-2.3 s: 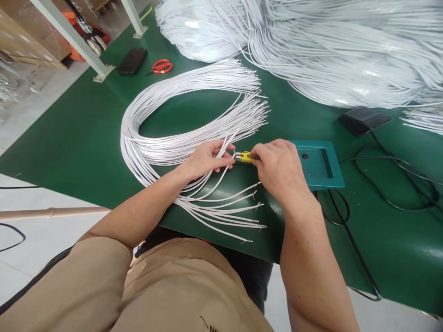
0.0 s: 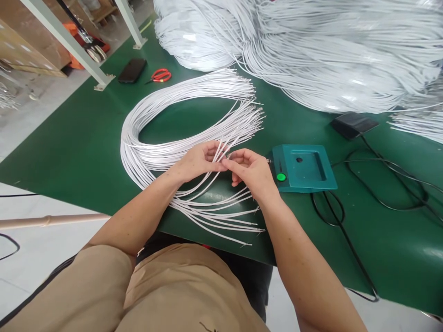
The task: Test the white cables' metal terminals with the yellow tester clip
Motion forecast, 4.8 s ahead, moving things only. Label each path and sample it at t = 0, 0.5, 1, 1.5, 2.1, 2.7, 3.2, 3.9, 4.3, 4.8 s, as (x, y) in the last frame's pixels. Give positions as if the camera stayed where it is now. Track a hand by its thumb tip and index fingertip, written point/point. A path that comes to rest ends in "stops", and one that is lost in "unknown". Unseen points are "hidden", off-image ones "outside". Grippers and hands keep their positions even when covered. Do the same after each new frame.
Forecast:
left hand: (228, 169)/(227, 153) (230, 166)/(224, 154) (231, 162)/(229, 151) (233, 162)/(238, 151) (235, 165)/(237, 154) (234, 163)/(232, 154) (233, 165)/(230, 156) (230, 164)/(230, 152) (230, 153)/(226, 157) (231, 158)/(231, 155)
right hand: (220, 161)/(229, 159) (230, 154)/(230, 158) (231, 155)/(231, 155) (236, 157)/(237, 162) (237, 161)/(237, 166) (243, 157)/(241, 159) (258, 159)/(252, 163) (269, 148)/(271, 140) (208, 184)/(210, 187) (221, 174)/(227, 184)

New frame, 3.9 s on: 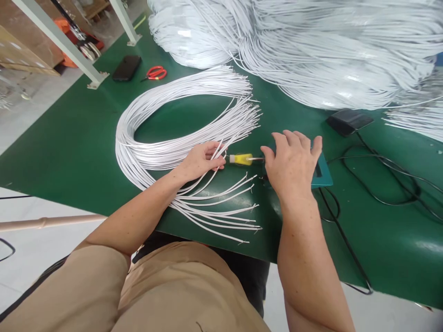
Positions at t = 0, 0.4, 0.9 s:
left hand: (227, 161)/(227, 150) (226, 151)/(223, 155) (228, 156)/(228, 153)
right hand: (265, 145)/(268, 138) (205, 182)/(207, 185) (218, 172)/(224, 182)

